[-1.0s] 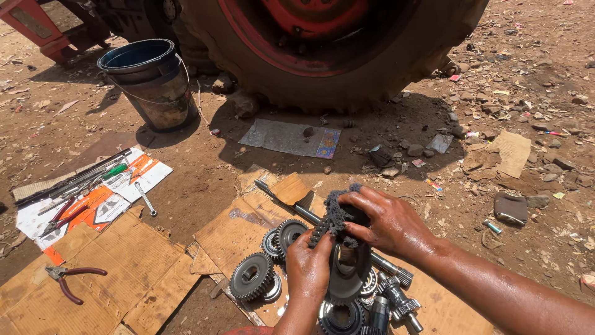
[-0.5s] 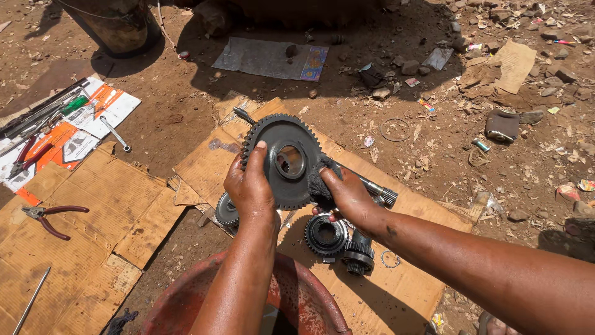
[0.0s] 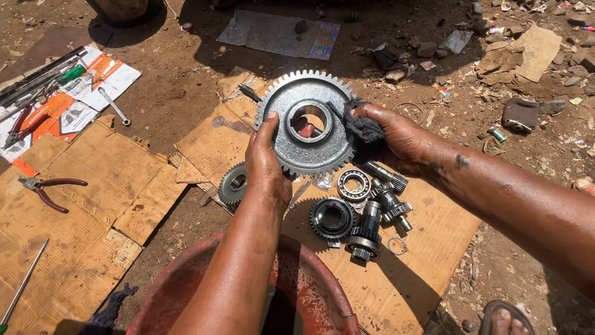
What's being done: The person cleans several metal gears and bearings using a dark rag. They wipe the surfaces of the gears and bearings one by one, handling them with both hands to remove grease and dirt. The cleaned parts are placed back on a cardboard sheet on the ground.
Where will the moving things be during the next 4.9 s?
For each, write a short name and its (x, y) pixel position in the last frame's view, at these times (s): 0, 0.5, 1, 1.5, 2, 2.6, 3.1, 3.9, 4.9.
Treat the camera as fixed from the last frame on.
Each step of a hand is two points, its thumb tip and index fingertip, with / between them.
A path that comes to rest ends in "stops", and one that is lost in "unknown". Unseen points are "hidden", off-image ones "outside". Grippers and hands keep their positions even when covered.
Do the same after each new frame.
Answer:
large steel spur gear: (307, 124) (312, 131) (311, 138) (319, 128) (341, 143) (316, 145) (329, 149) (321, 149) (333, 152)
dark rag: (363, 130) (340, 127) (357, 107) (315, 138) (373, 89) (340, 176) (342, 118) (348, 145) (409, 83)
left hand: (270, 114)/(277, 114) (279, 118)/(314, 131) (282, 125)/(305, 123) (290, 126)/(315, 123) (308, 131)/(320, 125) (301, 144)/(303, 141) (320, 139)/(326, 134) (313, 132)/(322, 132) (308, 134)/(319, 136)
right hand: (355, 109)/(346, 119) (334, 142)/(338, 118) (350, 118)/(351, 97) (324, 163)/(320, 145) (384, 102)/(384, 86) (334, 172)/(331, 165) (338, 138)/(341, 128) (350, 183)/(343, 154) (422, 70)/(410, 70)

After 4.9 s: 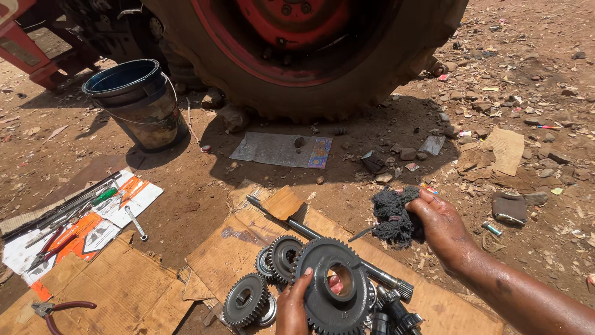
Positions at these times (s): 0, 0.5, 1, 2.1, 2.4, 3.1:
large steel spur gear: (332, 286) (336, 294) (325, 273) (330, 279) (328, 288) (329, 288)
dark rag: (396, 217) (345, 264) (343, 322) (367, 237) (332, 246) (366, 289)
left hand: (305, 267)/(317, 266) (323, 273)/(330, 270) (318, 270)/(321, 272) (324, 272)/(325, 271) (330, 286)/(327, 275) (306, 262)/(313, 263)
right hand: (406, 206)/(395, 205) (353, 284)/(343, 258) (341, 318)/(331, 334) (378, 254)/(377, 233) (348, 260)/(338, 253) (361, 276)/(374, 273)

